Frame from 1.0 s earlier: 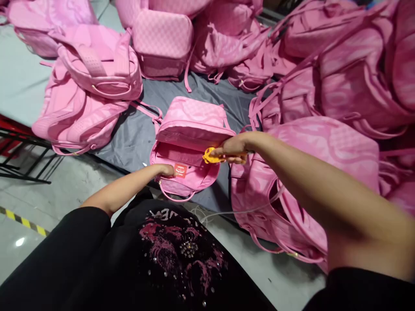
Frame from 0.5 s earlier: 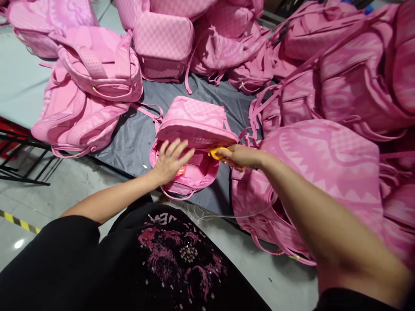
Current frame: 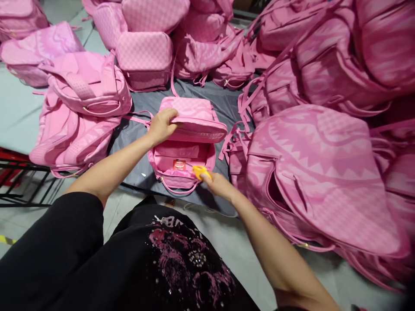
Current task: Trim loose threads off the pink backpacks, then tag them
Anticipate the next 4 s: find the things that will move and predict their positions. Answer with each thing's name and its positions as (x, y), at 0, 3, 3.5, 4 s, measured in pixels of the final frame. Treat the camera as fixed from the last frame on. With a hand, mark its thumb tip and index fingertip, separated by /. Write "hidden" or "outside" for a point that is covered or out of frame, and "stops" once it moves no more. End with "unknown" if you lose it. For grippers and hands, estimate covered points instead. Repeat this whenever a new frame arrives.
pink patterned backpack: (185, 143) (360, 128) stops
pink patterned backpack: (89, 84) hidden (182, 142) (175, 140)
yellow air blow gun: (202, 173) (216, 168) (213, 153) (214, 131)
right hand: (204, 173)/(206, 177) (213, 166)/(210, 167) (214, 149)/(213, 150) (205, 131)/(209, 139)

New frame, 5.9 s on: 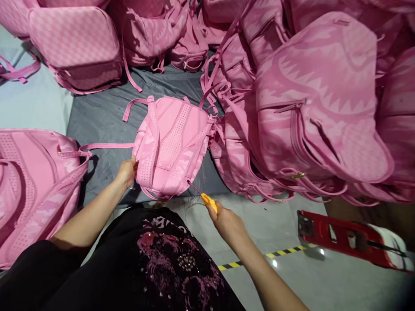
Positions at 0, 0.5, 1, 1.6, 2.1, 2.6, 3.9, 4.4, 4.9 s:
pink patterned backpack: (171, 147) (172, 142) (173, 139) (172, 140) (176, 140) (169, 142) (171, 140) (177, 149) (162, 143)
yellow air blow gun: (209, 202) (178, 188) (192, 186) (194, 196) (177, 213) (172, 210) hidden hidden (190, 177)
left hand: (134, 155)/(140, 155) (141, 152)/(153, 155) (138, 146)/(159, 153) (144, 152)/(158, 160) (150, 158)/(151, 157) (168, 172)/(175, 163) (168, 136)/(166, 138) (190, 165)/(188, 168) (168, 136)/(160, 137)
right hand: (208, 204)/(212, 207) (176, 191)/(180, 191) (189, 189)/(193, 192) (194, 200)/(193, 202) (171, 214)/(171, 217) (170, 211)/(171, 210) unknown

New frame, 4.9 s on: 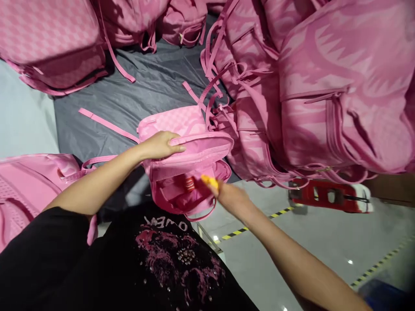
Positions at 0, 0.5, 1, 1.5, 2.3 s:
pink patterned backpack: (184, 157) (172, 152) (181, 160) (190, 160) (189, 164)
yellow air blow gun: (210, 182) (222, 187) (196, 182) (197, 188) (247, 195)
left hand: (189, 149)/(179, 150) (174, 136)/(168, 144) (197, 148)/(186, 155) (208, 147)/(191, 148) (196, 155)/(187, 155)
right hand: (202, 187)/(208, 188) (216, 185)/(224, 194) (205, 176)/(196, 184) (202, 183)/(197, 197) (248, 195)/(245, 206)

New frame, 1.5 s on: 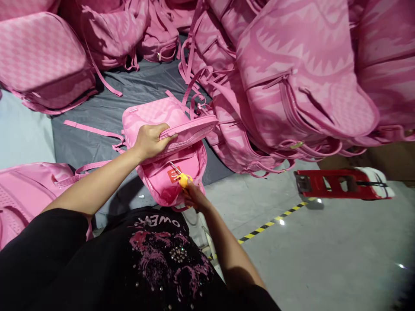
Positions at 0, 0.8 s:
yellow air blow gun: (184, 181) (228, 179)
left hand: (177, 134)/(167, 139) (170, 144)/(165, 146)
right hand: (188, 176)/(186, 190) (228, 178)/(230, 191)

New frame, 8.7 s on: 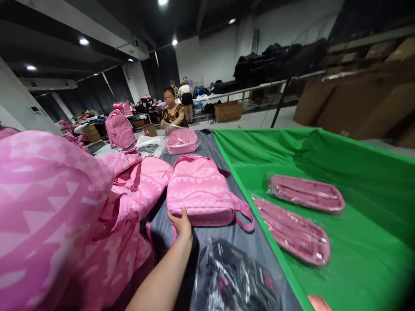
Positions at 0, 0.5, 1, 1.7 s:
pink patterned backpack: (200, 190) (201, 178) stops
clear plastic bag of black tags: (235, 278) (231, 286) (228, 294) (221, 310)
left hand: (183, 207)/(169, 209) (203, 224)/(191, 210) (196, 235)/(190, 231) outside/(179, 309)

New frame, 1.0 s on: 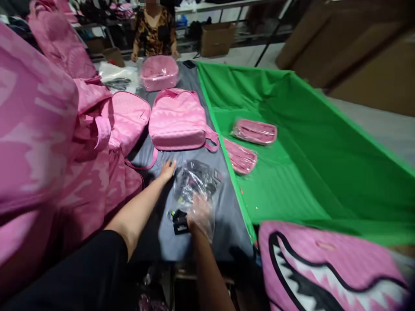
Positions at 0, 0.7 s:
clear plastic bag of black tags: (196, 192) (192, 199)
left hand: (176, 163)/(170, 162) (171, 228)/(164, 205)
right hand: (190, 206)/(193, 196) (177, 215)/(179, 211)

